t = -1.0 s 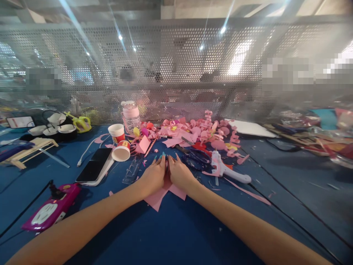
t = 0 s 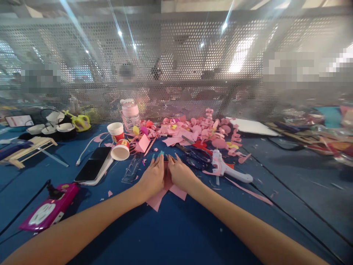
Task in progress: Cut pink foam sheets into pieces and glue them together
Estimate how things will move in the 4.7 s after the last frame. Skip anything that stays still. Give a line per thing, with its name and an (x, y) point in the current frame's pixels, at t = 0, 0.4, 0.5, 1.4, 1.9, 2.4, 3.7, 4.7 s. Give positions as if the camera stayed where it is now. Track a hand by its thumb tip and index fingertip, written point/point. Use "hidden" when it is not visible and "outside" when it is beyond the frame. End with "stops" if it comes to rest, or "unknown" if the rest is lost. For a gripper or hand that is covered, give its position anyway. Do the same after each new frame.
left hand: (159, 174)/(165, 155) (158, 175)/(165, 158) (158, 177)/(166, 160) (168, 181)/(166, 161) (164, 184)/(166, 165) (165, 185)/(165, 163) (164, 187)/(164, 162) (167, 194)/(164, 167)
right hand: (172, 169)/(166, 160) (172, 170)/(166, 161) (172, 172)/(166, 163) (174, 173)/(167, 160) (171, 181)/(168, 162) (170, 182)/(167, 164) (172, 181)/(168, 166) (176, 187)/(168, 168)

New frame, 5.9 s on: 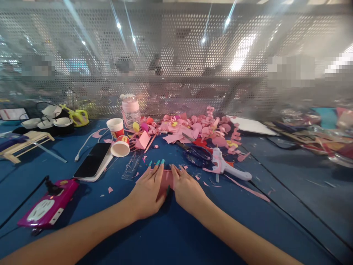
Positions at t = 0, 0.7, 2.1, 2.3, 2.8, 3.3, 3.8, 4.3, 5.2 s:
white hot glue gun: (226, 167) (226, 167) (226, 167) (226, 167) (224, 165) (202, 188) (184, 188) (190, 188) (202, 190)
left hand: (162, 191)/(165, 166) (165, 193)/(162, 168) (167, 203)/(164, 167) (167, 200)/(163, 167) (161, 188)/(162, 164) (160, 189)/(162, 164) (158, 191)/(161, 164) (158, 191)/(161, 165) (160, 188)/(163, 165)
right hand: (180, 185)/(171, 166) (179, 185)/(173, 166) (185, 180)/(177, 162) (204, 156)/(201, 145) (227, 169)/(227, 164) (205, 190)/(203, 188) (187, 191)/(189, 186) (196, 190)/(195, 187) (207, 193)/(206, 189)

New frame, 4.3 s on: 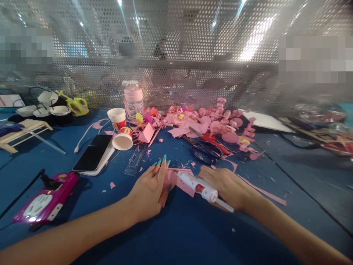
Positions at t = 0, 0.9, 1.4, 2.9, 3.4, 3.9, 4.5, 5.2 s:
white hot glue gun: (200, 188) (213, 191) (210, 193) (190, 187) (192, 186) (188, 187) (191, 187) (228, 171)
left hand: (164, 189)/(168, 162) (166, 187)/(170, 162) (167, 187)/(169, 162) (162, 187)/(165, 153) (161, 186)/(163, 152) (158, 187)/(164, 153) (160, 186)/(164, 153) (169, 189)/(166, 156)
right hand: (206, 191)/(205, 187) (219, 194)/(217, 190) (216, 195)/(216, 192) (194, 192)/(194, 185) (195, 191)/(197, 186) (192, 192)/(193, 185) (194, 193)/(196, 187) (238, 173)/(233, 156)

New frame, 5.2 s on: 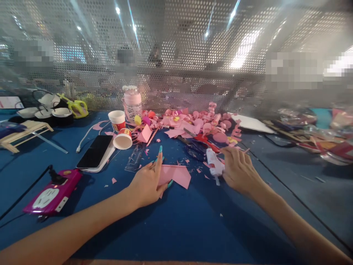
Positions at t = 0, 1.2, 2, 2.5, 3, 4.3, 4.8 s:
left hand: (166, 182)/(163, 152) (166, 184)/(164, 154) (167, 185)/(165, 156) (167, 188)/(165, 157) (168, 192)/(166, 159) (169, 192)/(166, 159) (171, 196)/(172, 164)
right hand: (226, 167)/(221, 152) (193, 180)/(184, 152) (191, 184)/(181, 153) (192, 185)/(181, 155) (189, 188)/(180, 159) (183, 190)/(176, 157) (183, 191)/(176, 158)

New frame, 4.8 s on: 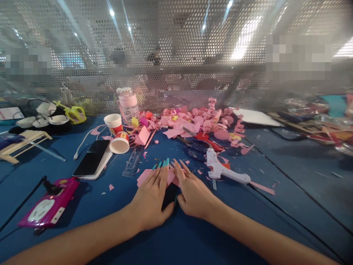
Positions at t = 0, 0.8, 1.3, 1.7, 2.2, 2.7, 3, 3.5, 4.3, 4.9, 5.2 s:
pink foam sheet piece: (167, 177) (169, 182) (166, 185) (166, 179) (169, 165) (171, 166) (171, 162) (164, 149) stops
white hot glue gun: (223, 170) (223, 170) (208, 159) (210, 162) (216, 145) (226, 143) (232, 141) (226, 176) (201, 168) (202, 166) (203, 164)
left hand: (171, 201)/(170, 168) (183, 208)/(177, 169) (176, 174)/(174, 155) (178, 165)/(177, 159) (161, 153)/(164, 149) (163, 156)/(163, 151) (163, 156)/(161, 150) (159, 152)/(154, 150) (161, 153)/(157, 151) stops
right hand: (183, 195)/(174, 161) (199, 171)/(195, 143) (215, 158)/(221, 148) (222, 177)/(227, 158) (227, 158)/(232, 152) unknown

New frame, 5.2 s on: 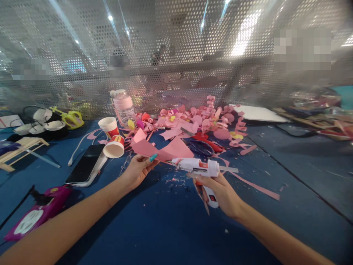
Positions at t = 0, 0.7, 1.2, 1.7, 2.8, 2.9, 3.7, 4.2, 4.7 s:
pink foam sheet piece: (160, 151) (160, 151) (159, 150) (159, 148) (165, 179) (167, 188) (169, 191) stops
white hot glue gun: (200, 167) (200, 166) (201, 165) (202, 164) (231, 157) (233, 156) (242, 177) stops
left hand: (155, 157)/(150, 155) (156, 157)/(150, 155) (155, 157)/(149, 154) (153, 155)/(147, 153) (163, 162)/(165, 158) (170, 169)/(172, 166) (171, 205)/(157, 163) (169, 205)/(152, 164) (169, 205)/(153, 163)

